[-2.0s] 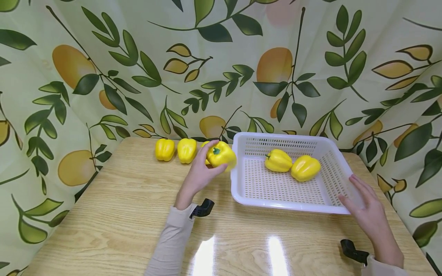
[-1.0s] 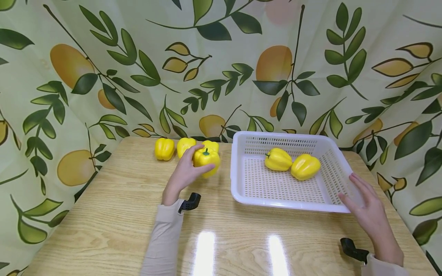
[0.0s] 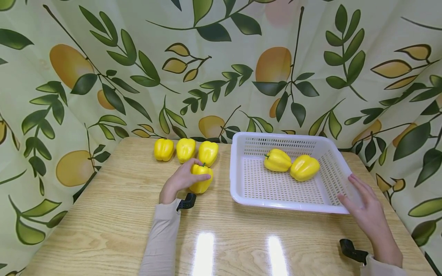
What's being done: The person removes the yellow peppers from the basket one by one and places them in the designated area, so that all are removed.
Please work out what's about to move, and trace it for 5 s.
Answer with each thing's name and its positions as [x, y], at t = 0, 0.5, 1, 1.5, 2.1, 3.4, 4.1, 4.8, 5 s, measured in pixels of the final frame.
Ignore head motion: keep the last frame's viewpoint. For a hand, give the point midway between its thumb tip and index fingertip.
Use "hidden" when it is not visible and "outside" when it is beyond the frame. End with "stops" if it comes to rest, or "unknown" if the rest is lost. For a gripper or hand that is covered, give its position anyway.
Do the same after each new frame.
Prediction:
left hand: [206, 172] [204, 172] [206, 173] [205, 172] [202, 168] [208, 157] [220, 156] [244, 152] [250, 147]

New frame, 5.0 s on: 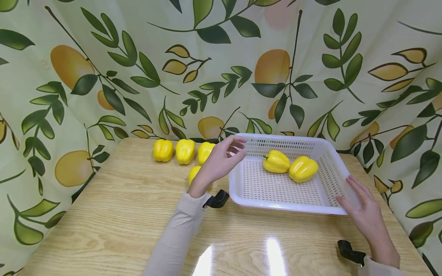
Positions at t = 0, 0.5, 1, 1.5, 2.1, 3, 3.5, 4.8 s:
left hand: [249, 148] [264, 139] [273, 138] [278, 144] [277, 153] [278, 161] stops

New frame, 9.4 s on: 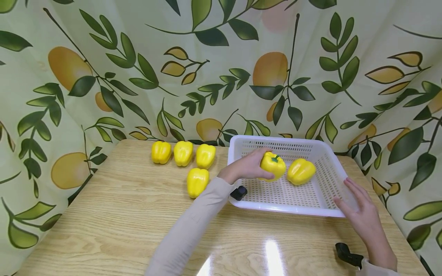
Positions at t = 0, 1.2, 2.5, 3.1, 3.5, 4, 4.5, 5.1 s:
yellow bell pepper: [273, 167] [256, 165] [213, 164] [193, 159] [185, 161] [179, 165] [175, 170] [173, 177]
left hand: [277, 164] [260, 162] [217, 162] [197, 156] [189, 156] [181, 159] [178, 163] [177, 169]

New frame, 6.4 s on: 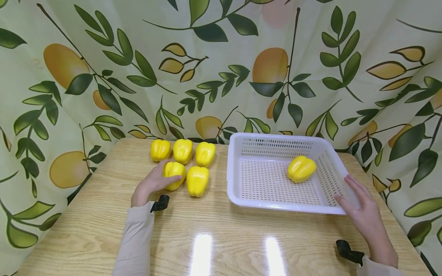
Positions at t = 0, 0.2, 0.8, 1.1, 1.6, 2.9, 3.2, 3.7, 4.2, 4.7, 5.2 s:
left hand: [175, 168] [175, 168] [174, 170] [173, 171] [171, 168] [176, 157] [180, 156] [192, 157] [202, 159] [223, 163] [238, 158]

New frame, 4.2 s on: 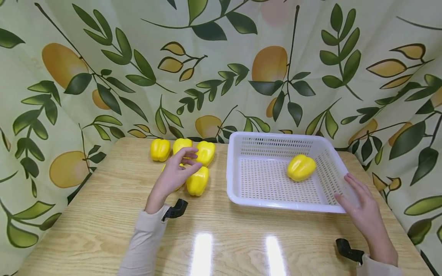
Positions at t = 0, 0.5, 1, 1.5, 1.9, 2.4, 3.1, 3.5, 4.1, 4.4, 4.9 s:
left hand: [201, 158] [222, 162] [237, 157] [255, 150] [265, 147] [281, 145] [297, 148] [304, 155] [306, 161] [308, 165] [308, 170]

